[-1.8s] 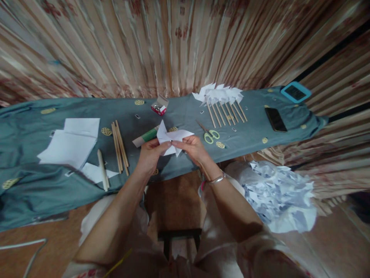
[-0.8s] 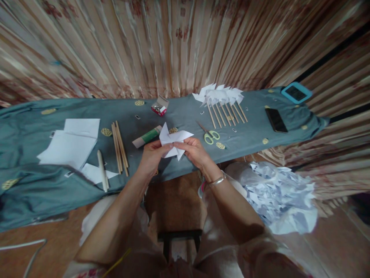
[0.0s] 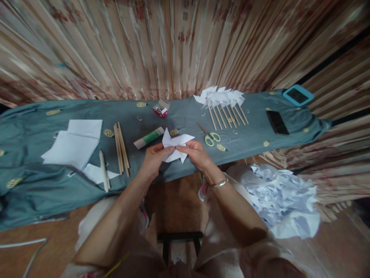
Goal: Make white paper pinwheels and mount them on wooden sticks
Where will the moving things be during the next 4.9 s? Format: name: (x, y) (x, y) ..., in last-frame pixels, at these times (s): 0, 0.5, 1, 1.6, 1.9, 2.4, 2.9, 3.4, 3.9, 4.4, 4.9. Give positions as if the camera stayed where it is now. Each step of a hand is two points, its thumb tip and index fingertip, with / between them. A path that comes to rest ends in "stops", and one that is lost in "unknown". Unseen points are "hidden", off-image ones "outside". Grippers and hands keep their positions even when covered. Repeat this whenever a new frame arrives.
white paper pinwheel: (175, 147) (193, 139) (198, 137) (195, 136) (195, 136) (195, 136) (193, 136) (188, 149) (181, 158) (186, 155) (189, 154)
wooden stick: (124, 145) (124, 145) (124, 145) (124, 145) (124, 145) (127, 144) (125, 138) (144, 144) (173, 154) (180, 159) (180, 164)
left hand: (176, 147)/(174, 145) (162, 141)/(161, 140) (148, 137)/(148, 136) (135, 135)/(136, 133) (124, 140)/(121, 132) (128, 142)/(125, 137) (124, 141)/(122, 135) (147, 147)/(144, 143) (173, 163)/(171, 163) (178, 166)/(173, 177) (180, 167)/(174, 178)
right hand: (174, 148)/(176, 148) (193, 139)/(193, 141) (199, 137)/(198, 139) (196, 137)/(196, 138) (196, 136)/(196, 137) (196, 136)/(196, 137) (195, 136)/(194, 137) (191, 150)/(192, 149) (184, 161)/(182, 159) (193, 158)/(191, 156) (196, 157)/(194, 153)

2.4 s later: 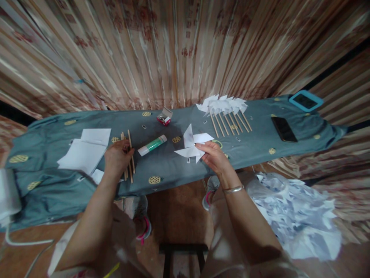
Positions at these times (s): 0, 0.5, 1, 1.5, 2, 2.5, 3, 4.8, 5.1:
white paper pinwheel: (194, 144) (193, 144) (187, 157) (180, 166) (184, 164) (187, 163) (186, 164) (177, 166) (179, 167)
wooden stick: (132, 151) (130, 146) (145, 153) (174, 161) (181, 165) (181, 170) (181, 170) (169, 212) (171, 212)
left hand: (133, 149)/(131, 144) (129, 148)/(128, 142) (149, 155)/(147, 151) (173, 170)/(172, 171) (178, 174)/(172, 185) (179, 175)/(174, 185) (179, 175)/(173, 186) (178, 190)/(176, 187) (181, 191)/(179, 189)
right hand: (195, 145)/(196, 145) (194, 145)/(194, 145) (189, 158)/(192, 158) (183, 169)/(181, 167) (191, 167)/(189, 164) (194, 166)/(192, 161) (194, 168)/(192, 164) (173, 168)/(181, 168) (178, 170)/(184, 168)

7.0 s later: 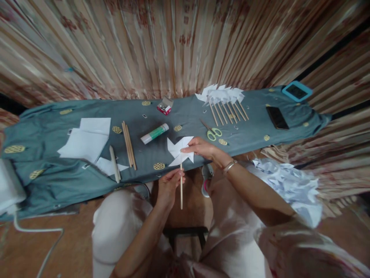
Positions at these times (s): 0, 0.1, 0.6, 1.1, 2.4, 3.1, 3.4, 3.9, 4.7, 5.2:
white paper pinwheel: (181, 151) (181, 150) (183, 145) (193, 126) (195, 125) (194, 123) (193, 123) (192, 121) (193, 122) (196, 119)
wooden stick: (182, 181) (181, 179) (180, 175) (191, 159) (189, 151) (188, 151) (188, 151) (187, 150) (188, 150) (187, 146)
left hand: (186, 171)/(182, 169) (185, 170)/(182, 168) (185, 166)/(181, 164) (197, 148)/(192, 149) (195, 142)/(192, 144) stops
right hand: (179, 153)/(180, 153) (180, 152)/(180, 152) (183, 145)/(181, 143) (204, 119)/(195, 125) (196, 124)/(193, 126) (194, 124)/(193, 124) (193, 123)/(193, 124) (192, 122)/(191, 122) (194, 120)/(193, 123) (200, 117)/(200, 120)

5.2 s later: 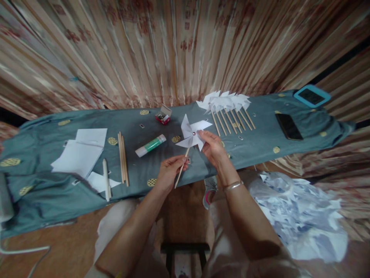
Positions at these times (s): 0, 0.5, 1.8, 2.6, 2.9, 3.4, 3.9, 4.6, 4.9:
white paper pinwheel: (194, 133) (190, 131) (184, 127) (195, 132) (197, 133) (197, 131) (196, 131) stops
wooden stick: (183, 163) (181, 159) (178, 157) (183, 162) stops
left hand: (190, 157)/(187, 157) (187, 154)/(184, 154) (183, 152)/(180, 151) (190, 156)/(187, 155) (192, 157)/(188, 156) (192, 157)/(188, 155) (191, 157)/(186, 155) stops
right hand: (198, 131)/(198, 133) (197, 134)/(200, 136) (190, 137)/(189, 142) (207, 125)/(206, 130) (205, 127)/(206, 132) (203, 128)/(205, 132) (203, 129)/(203, 133) (202, 130)/(202, 134) (200, 131)/(201, 133)

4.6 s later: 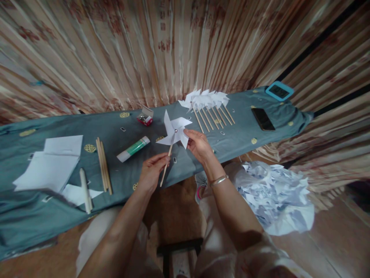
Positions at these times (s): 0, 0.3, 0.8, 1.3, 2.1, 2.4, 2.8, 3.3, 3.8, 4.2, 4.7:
white paper pinwheel: (176, 130) (175, 130) (173, 129) (172, 129) (172, 128) (172, 128) (169, 127) (176, 130) (174, 129) (172, 129) (171, 128)
right hand: (182, 130)/(184, 133) (181, 131)/(183, 132) (178, 132)/(181, 134) (176, 134)/(179, 136) (174, 132)/(177, 138) (172, 132)/(175, 141) (181, 131)/(181, 142) (185, 126)/(188, 132) (182, 128)/(186, 133) (180, 130)/(184, 133) (176, 132)/(181, 136)

